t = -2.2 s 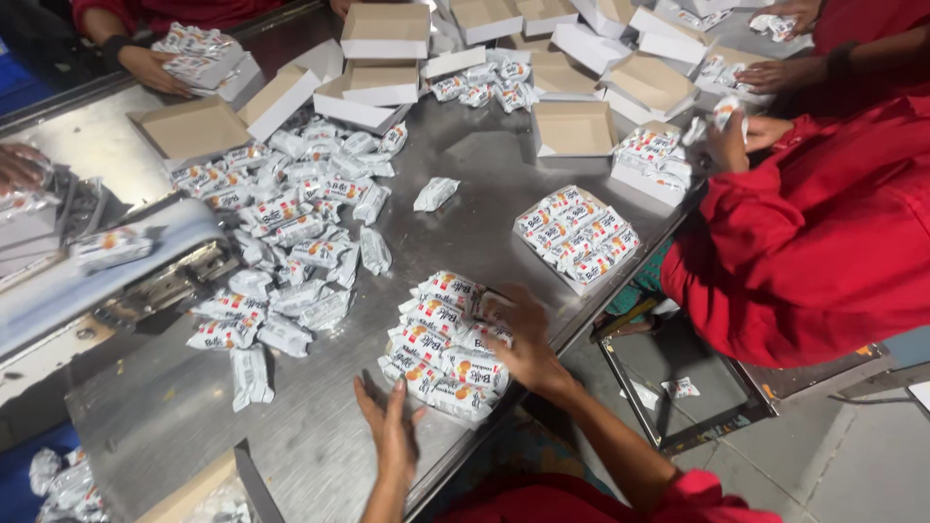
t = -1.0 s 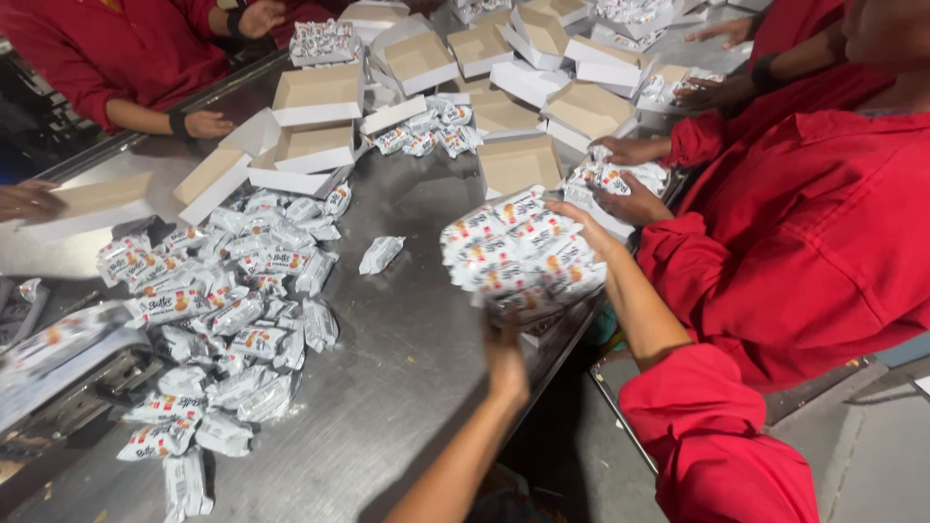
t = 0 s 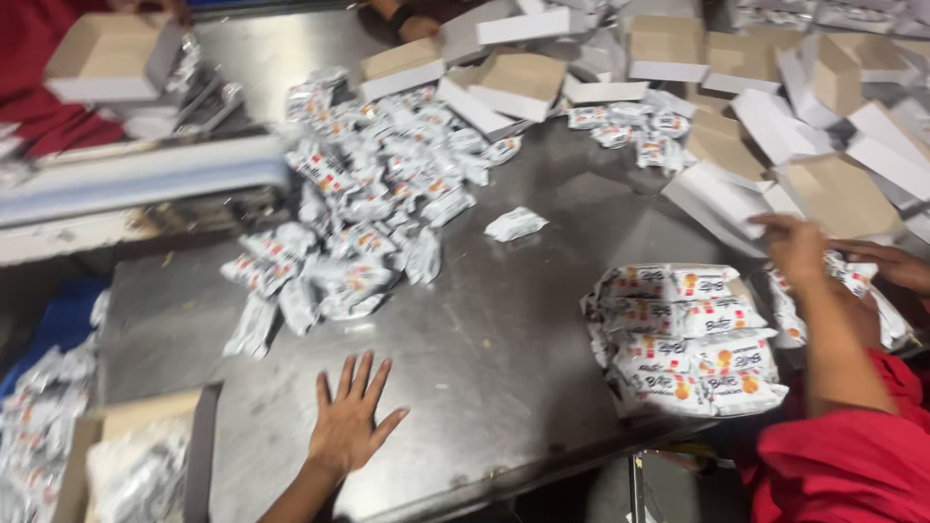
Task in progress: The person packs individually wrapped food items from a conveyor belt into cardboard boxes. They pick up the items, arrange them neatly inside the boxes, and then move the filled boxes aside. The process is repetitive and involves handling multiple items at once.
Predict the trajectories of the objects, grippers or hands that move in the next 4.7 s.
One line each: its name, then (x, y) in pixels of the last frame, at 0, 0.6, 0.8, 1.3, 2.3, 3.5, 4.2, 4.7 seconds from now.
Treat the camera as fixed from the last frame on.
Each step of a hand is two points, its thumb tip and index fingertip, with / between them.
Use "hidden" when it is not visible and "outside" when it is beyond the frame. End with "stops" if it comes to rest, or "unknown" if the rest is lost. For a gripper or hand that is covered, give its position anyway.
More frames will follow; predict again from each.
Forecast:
shallow white cardboard box: (722, 208) (459, 395) (364, 478) (305, 484) stops
white cookie packet: hidden (346, 335) (365, 335) (315, 323) (282, 510) (253, 496) (259, 500) (248, 505)
white cookie packet: hidden hidden (437, 377) (390, 356) (327, 507) (291, 502) (303, 507) (304, 510)
white cookie packet: hidden hidden hidden hidden hidden (407, 305) (465, 413) (390, 450)
left hand: (405, 412)/(385, 360) (355, 375)/(345, 357) (359, 325)/(359, 300) (341, 345)/(300, 303) (303, 496)/(285, 455) (342, 520)/(324, 466) (349, 520)/(316, 464) (351, 521)/(322, 459)
right hand: (762, 232)/(745, 225) (499, 462)/(476, 444) outside (420, 350)/(422, 323) (359, 477)/(367, 470) (386, 332)/(395, 290) (442, 441)/(455, 399) (402, 460)/(396, 417)

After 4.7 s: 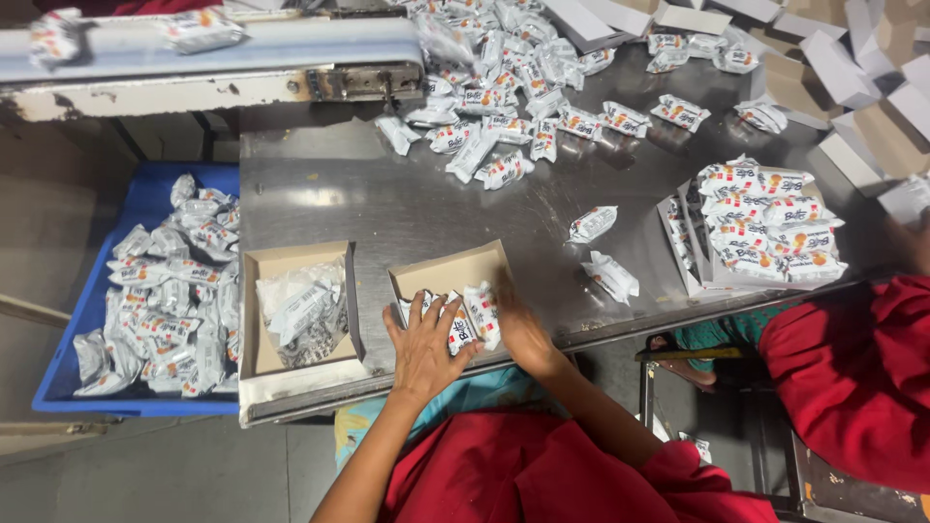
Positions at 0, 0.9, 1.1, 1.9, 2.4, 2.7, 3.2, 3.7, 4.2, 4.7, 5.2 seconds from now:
white cookie packet: (612, 276) (496, 309) (493, 318) (503, 316) stops
white cookie packet: (593, 224) (593, 224) (593, 224) (580, 235) (569, 249) (563, 266) (482, 266) (454, 260) (458, 259) (434, 275) (433, 283)
white cookie packet: hidden hidden hidden hidden (476, 209) (423, 230) (414, 268) (414, 282) (415, 269) (400, 274) (407, 282)
left hand: (485, 345)/(457, 296) (493, 349)/(461, 300) (489, 350)/(460, 304) (470, 202)/(459, 178) (468, 232)/(466, 197) (446, 241)/(418, 210) (427, 281)/(422, 249) (434, 288)/(421, 277) (418, 268)/(399, 229) (415, 284)/(385, 257) (420, 289)/(399, 270)
right hand: (504, 316)/(500, 281) (500, 304)/(506, 283) (488, 319)/(493, 285) (565, 255)/(578, 238) (559, 260)/(571, 244) (561, 269)/(578, 244) (489, 270)/(494, 243) (448, 273)/(467, 237) (454, 266)/(471, 233) (433, 280)/(443, 247) (426, 290)/(438, 269)

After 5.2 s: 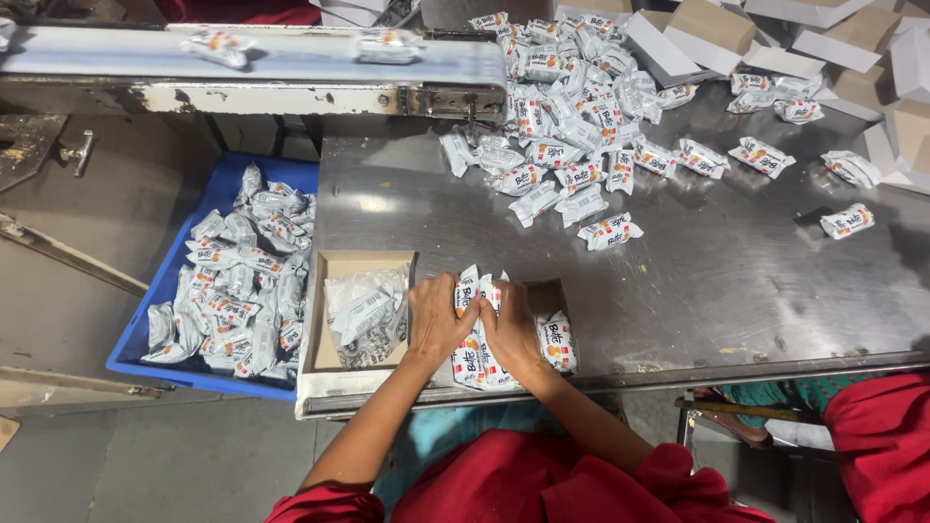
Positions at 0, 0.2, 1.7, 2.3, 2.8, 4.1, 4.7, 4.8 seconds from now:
white cookie packet: (610, 231) (610, 231) (517, 279) (509, 278) hidden hidden hidden hidden
white cookie packet: (581, 205) (581, 205) (581, 205) (582, 223) (533, 293) (522, 275) hidden hidden
left hand: (477, 301)/(459, 279) (474, 303)/(459, 285) (506, 305)/(481, 278) (502, 309)/(485, 274) (521, 314)/(497, 264) (517, 312)/(488, 273) (503, 297)/(475, 260) (475, 309)/(439, 293)
right hand: (482, 302)/(496, 284) (480, 305)/(492, 288) (508, 295)/(511, 275) (552, 245)/(566, 227) (542, 266)/(538, 258) (515, 277)/(523, 260) (534, 275)/(542, 258) (549, 278)/(560, 261)

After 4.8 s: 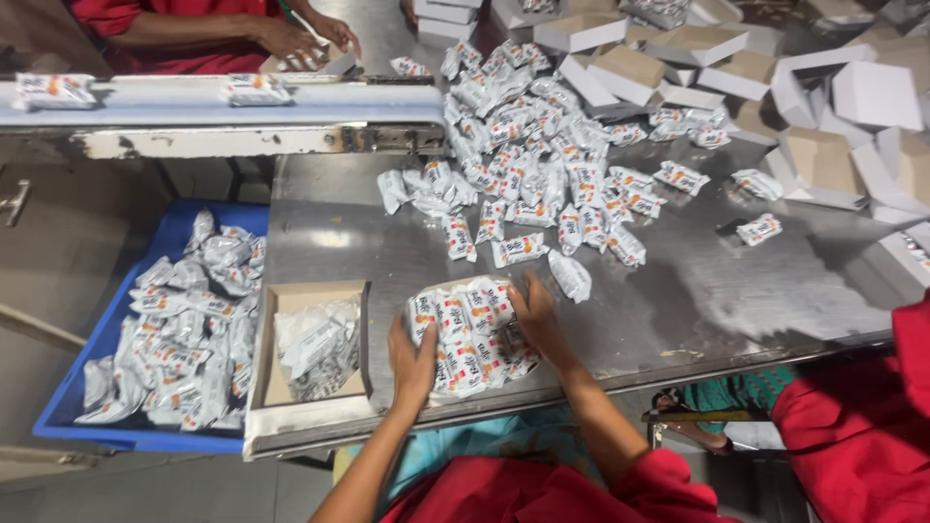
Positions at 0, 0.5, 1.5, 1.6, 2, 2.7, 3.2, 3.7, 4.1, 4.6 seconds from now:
shallow white cardboard box: (471, 337) (528, 325) (763, 277) (768, 271) stops
shallow white cardboard box: (820, 164) (820, 164) (820, 164) (820, 164) (820, 164) (831, 156) (694, 231) (688, 201) (491, 316) (526, 328)
shallow white cardboard box: hidden hidden (826, 184) (826, 184) (826, 184) (809, 169) (670, 253) (680, 244) stops
white cookie packet: (570, 276) (570, 276) (570, 276) (570, 276) (570, 276) (570, 276) (570, 276) (570, 276) (570, 276) (594, 287)
left hand: (436, 325)/(401, 312) (457, 319)/(459, 302) (541, 314)/(528, 273) (543, 311)/(531, 272) unknown
right hand: (507, 290)/(516, 273) (590, 306)/(588, 296) (810, 236)/(827, 234) (816, 224)/(838, 221) (800, 214)/(868, 179) (803, 192)/(825, 197) (690, 297)/(702, 287) (669, 274)/(668, 275) (531, 308)/(538, 300) (597, 297)/(607, 288)

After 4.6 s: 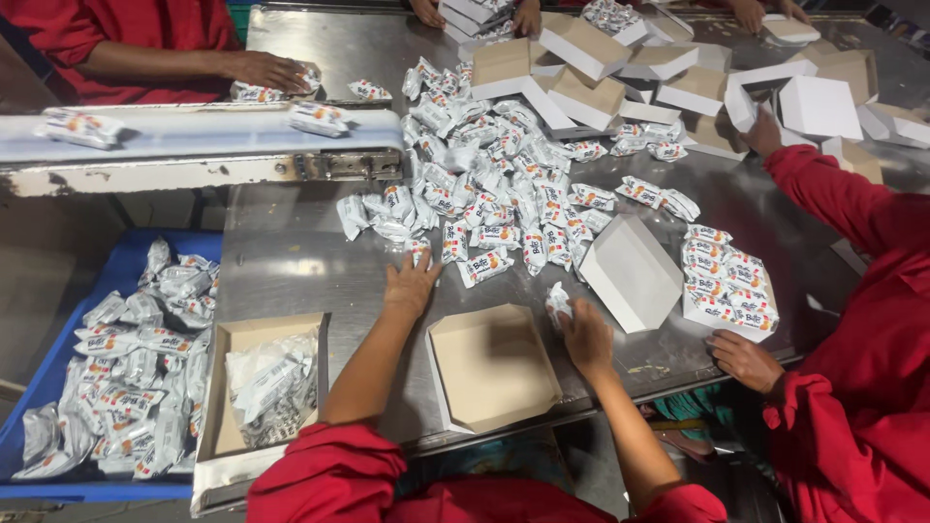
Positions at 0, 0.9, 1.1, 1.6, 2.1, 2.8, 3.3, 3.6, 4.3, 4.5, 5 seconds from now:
white cookie packet: (418, 254) (466, 359) (466, 373) hidden hidden hidden hidden hidden hidden hidden hidden
white cookie packet: (558, 304) (500, 357) (495, 358) (480, 377) (478, 381) hidden hidden hidden hidden hidden hidden
white cookie packet: (484, 266) (484, 266) (484, 266) (484, 266) (502, 294) (500, 380) (502, 376) (501, 374) hidden hidden hidden
white cookie packet: hidden (534, 243) (534, 243) (534, 243) (534, 243) (536, 238) (556, 310) (548, 312) (515, 352) (512, 354) (513, 369)
white cookie packet: hidden hidden hidden (556, 237) (556, 237) (556, 232) (582, 293) (586, 293) (586, 293) (586, 293) (580, 284)
left hand: (423, 281)/(441, 258) (483, 362)/(456, 335) (482, 366)/(449, 343) (489, 383)/(473, 356) (497, 398)/(473, 354) (502, 409)/(485, 353) (514, 409)/(489, 349) (507, 401)/(484, 346) (507, 402)/(483, 348) (499, 405)/(481, 351) (435, 310)/(427, 277)
right hand: (561, 314)/(571, 303) (501, 364)/(508, 346) (505, 360)/(515, 352) (488, 288)/(492, 272) (491, 325)/(517, 298) (525, 249)/(545, 228) (556, 323)/(567, 303) (540, 330)/(541, 315) (514, 359)/(528, 338) (507, 368)/(524, 341) (569, 312)/(576, 291)

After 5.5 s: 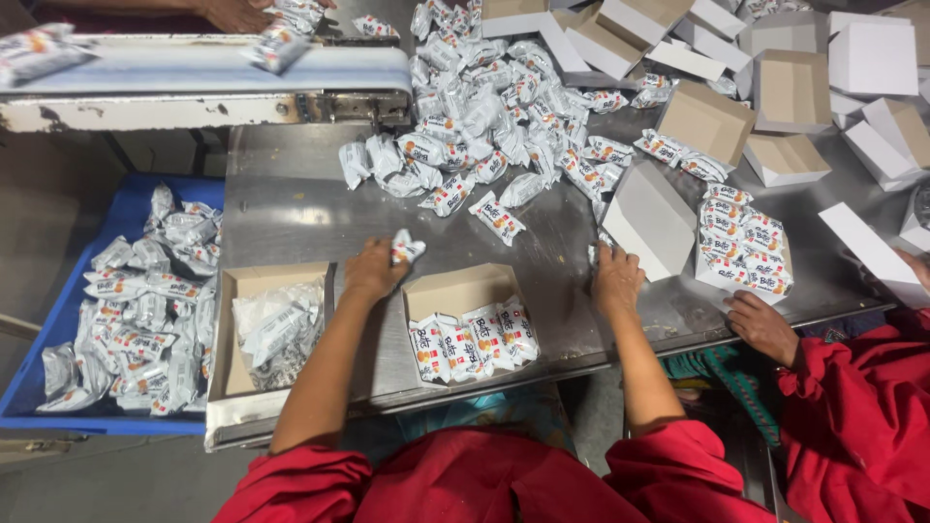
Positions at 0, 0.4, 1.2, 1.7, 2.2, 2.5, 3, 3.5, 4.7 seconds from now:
white cookie packet: (597, 254) (575, 254) (456, 293) (450, 292) (451, 296) (465, 297) (465, 297) (465, 297) hidden
white cookie packet: (403, 250) (429, 269) (441, 293) (436, 297) (438, 306) (444, 298) hidden hidden hidden
white cookie packet: (497, 218) (497, 218) (497, 218) (497, 218) (497, 218) (497, 218) (489, 262) (483, 284) (482, 286)
white cookie packet: (522, 189) (522, 189) (522, 189) (522, 189) (522, 189) (522, 189) (522, 189) (522, 189) (529, 215)
left hand: (404, 262)/(390, 241) (433, 278)/(420, 244) (440, 292)/(432, 286) (438, 291)/(435, 287) (437, 295)/(433, 294) (436, 288)/(435, 274) (481, 316)/(457, 279) (476, 322)/(451, 283) (494, 302)/(469, 264)
right hand: (594, 275)/(599, 242) (561, 267)/(582, 239) (456, 298)/(462, 278) (452, 301)/(461, 282) (450, 298)/(458, 284) (469, 267)/(475, 258) (495, 273)/(509, 256) (478, 304)/(481, 274) (529, 232)/(536, 221)

